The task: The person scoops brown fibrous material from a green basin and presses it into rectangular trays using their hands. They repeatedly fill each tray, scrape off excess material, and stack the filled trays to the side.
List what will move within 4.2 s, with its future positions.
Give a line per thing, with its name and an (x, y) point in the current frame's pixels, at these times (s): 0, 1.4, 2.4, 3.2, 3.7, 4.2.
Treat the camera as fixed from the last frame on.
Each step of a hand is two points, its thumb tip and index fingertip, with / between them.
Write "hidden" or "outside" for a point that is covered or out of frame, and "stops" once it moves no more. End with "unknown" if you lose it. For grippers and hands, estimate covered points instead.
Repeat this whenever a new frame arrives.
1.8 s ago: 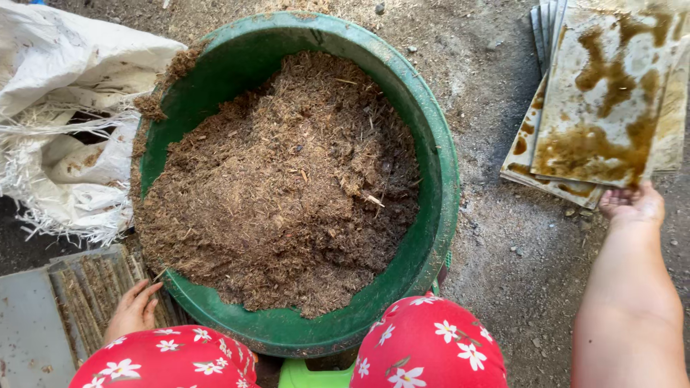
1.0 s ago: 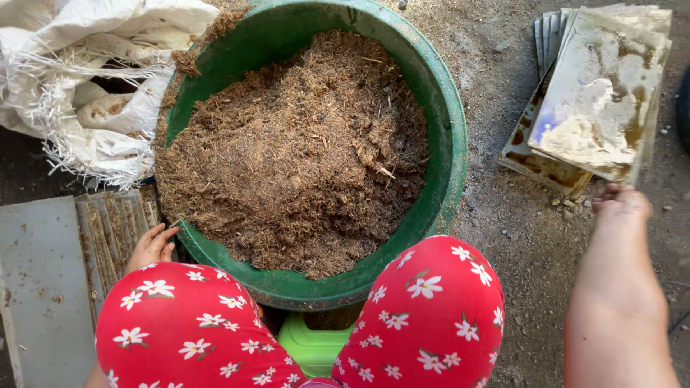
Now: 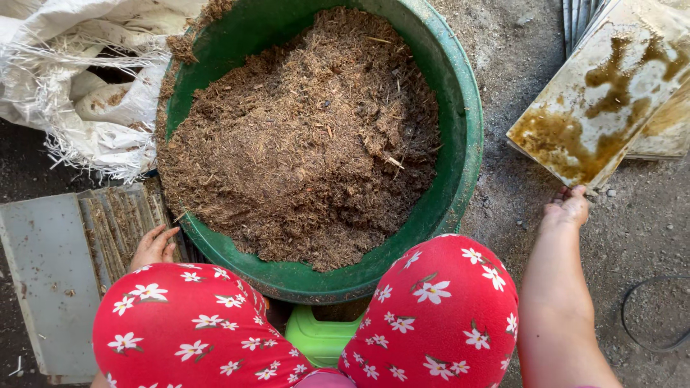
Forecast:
rectangular metal sheet: (602, 95) (586, 110) (609, 101) (417, 113) (305, 120) (308, 134)
rectangular metal sheet: (615, 162) (612, 158) hidden (538, 148) stops
left hand: (172, 245)/(176, 229) (115, 201)/(120, 178) (133, 197)/(137, 171) (174, 201)/(173, 179) (219, 187)/(217, 174) (250, 195)/(237, 183)
right hand: (594, 178)/(586, 177) (553, 175)/(537, 179) (609, 176)/(593, 177) unknown

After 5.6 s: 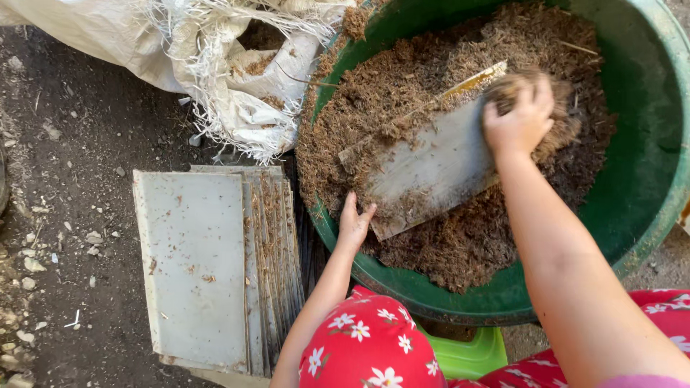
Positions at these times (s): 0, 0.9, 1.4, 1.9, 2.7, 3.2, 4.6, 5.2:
rectangular metal sheet: (433, 156) (429, 159) (436, 133) (445, 141) (446, 135) (447, 129) (438, 147) (440, 131)
handful of brown fibrous material: (520, 92) (528, 62) (402, 192) (559, 155) (457, 217) (422, 178) (540, 89) (430, 172)
left hand: (376, 203)/(352, 187) (370, 205)/(347, 190) (363, 201)/(348, 180) (365, 203)/(354, 179) (382, 223)/(367, 198) (374, 197)/(364, 179) (368, 205)/(360, 197) (359, 196)/(355, 195)
right hand: (486, 104)/(513, 82) (516, 75)/(541, 59) (396, 203)/(395, 178) (539, 161)/(575, 151) (445, 240)/(468, 202) (419, 206)/(431, 158) (499, 90)/(540, 68) (408, 193)/(416, 168)

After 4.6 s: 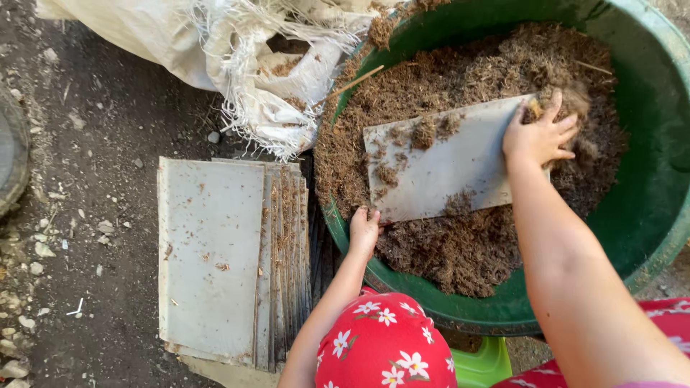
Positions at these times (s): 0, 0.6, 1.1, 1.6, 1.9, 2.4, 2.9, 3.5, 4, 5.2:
rectangular metal sheet: (451, 158) (451, 141) (451, 139) (454, 137) (457, 136) (457, 144) (454, 154) (445, 156) (444, 136) (452, 124)
handful of brown fibrous material: (555, 106) (442, 182) (473, 233) (439, 223) (410, 198) (379, 194) (400, 161) (550, 164) hidden (453, 212)
left hand: (378, 212)/(370, 204) (370, 202)/(366, 201) (356, 189)/(360, 192) (353, 186)/(357, 188) (344, 190)/(354, 192) (339, 203)/(357, 199) (372, 206)/(361, 217) (371, 207)/(367, 203) (377, 152)/(366, 146) (347, 169)/(336, 148)
right hand: (515, 105)/(555, 86) (419, 201)/(428, 177) (441, 232)/(481, 225) (422, 251)/(449, 225) (409, 224)/(421, 182) (381, 217)/(382, 202) (384, 180)/(395, 149) (526, 149)/(553, 139) (433, 218)/(478, 205) (416, 225)/(455, 200)

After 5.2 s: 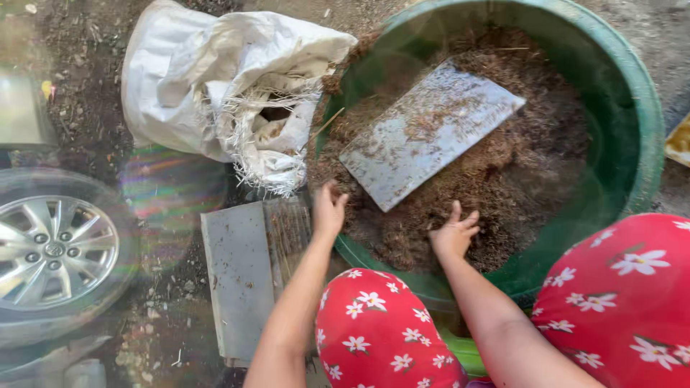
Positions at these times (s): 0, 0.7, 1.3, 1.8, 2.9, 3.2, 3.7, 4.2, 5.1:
rectangular metal sheet: (431, 134) (438, 153) (446, 171) (459, 159) (446, 166) (450, 159) (458, 147) (486, 136) (465, 151)
handful of brown fibrous material: (458, 210) (398, 184) (530, 128) (385, 152) (548, 136) (548, 193) (458, 217) (378, 170) (489, 100)
left hand: (347, 195)/(334, 180) (380, 215)/(373, 199) (392, 224)/(380, 220) (394, 226)/(380, 219) (388, 224)/(378, 219) (391, 219)/(380, 216) (384, 205)/(388, 206) (410, 218)/(409, 202) (410, 215)/(409, 216)
right hand: (428, 231)/(457, 199) (386, 231)/(386, 183) (496, 131)/(514, 113) (379, 178)/(374, 152) (526, 140)/(538, 118) (530, 196)/(553, 175) (449, 237)/(454, 210) (385, 200)/(371, 185) (451, 116)/(477, 89)

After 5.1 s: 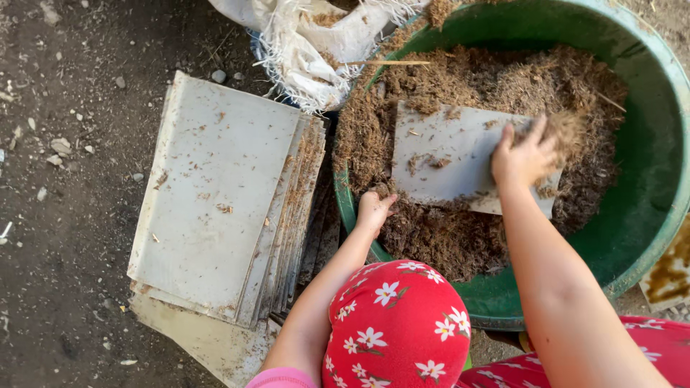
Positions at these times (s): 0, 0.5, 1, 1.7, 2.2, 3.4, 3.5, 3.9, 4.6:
rectangular metal sheet: (472, 160) (473, 157) (470, 167) (545, 74) (506, 72) (436, 167) (429, 157) (446, 141) (511, 73)
handful of brown fibrous material: (552, 135) (402, 183) (499, 230) (455, 224) (426, 219) (531, 127) (534, 160) (509, 186) hidden
left hand: (397, 194)/(393, 194) (359, 177)/(371, 181) (384, 176)/(384, 172) (526, 25)/outside (480, 12)/outside (361, 186)/(341, 180) (364, 185)/(343, 178) (369, 131)/(366, 119) (515, 14)/outside
right hand: (509, 127)/(545, 116) (395, 208)/(386, 183) (477, 218)/(508, 221) (390, 249)/(425, 220) (414, 226)/(423, 212) (504, 127)/(516, 112) (510, 152)/(531, 136) (492, 186)/(511, 169) (551, 153)/(573, 114)

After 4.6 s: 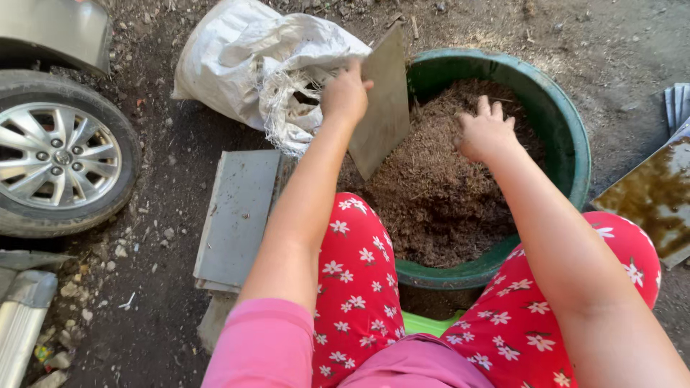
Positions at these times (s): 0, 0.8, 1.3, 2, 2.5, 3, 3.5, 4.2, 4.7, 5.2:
rectangular metal sheet: (382, 102) (95, 308) (229, 350) (261, 343) stops
rectangular metal sheet: (653, 199) (653, 199) (653, 199) (653, 199) (653, 199) outside outside (414, 143) (420, 153) (416, 150)
left hand: (367, 77)/(353, 64) (111, 343)/(92, 341) (275, 368)/(274, 370) (183, 325)/(160, 329) (248, 150)/(235, 152) (280, 111)/(264, 117) (353, 139)/(338, 109) (343, 157)/(340, 139) (362, 200)/(358, 199) (378, 196)/(365, 191)

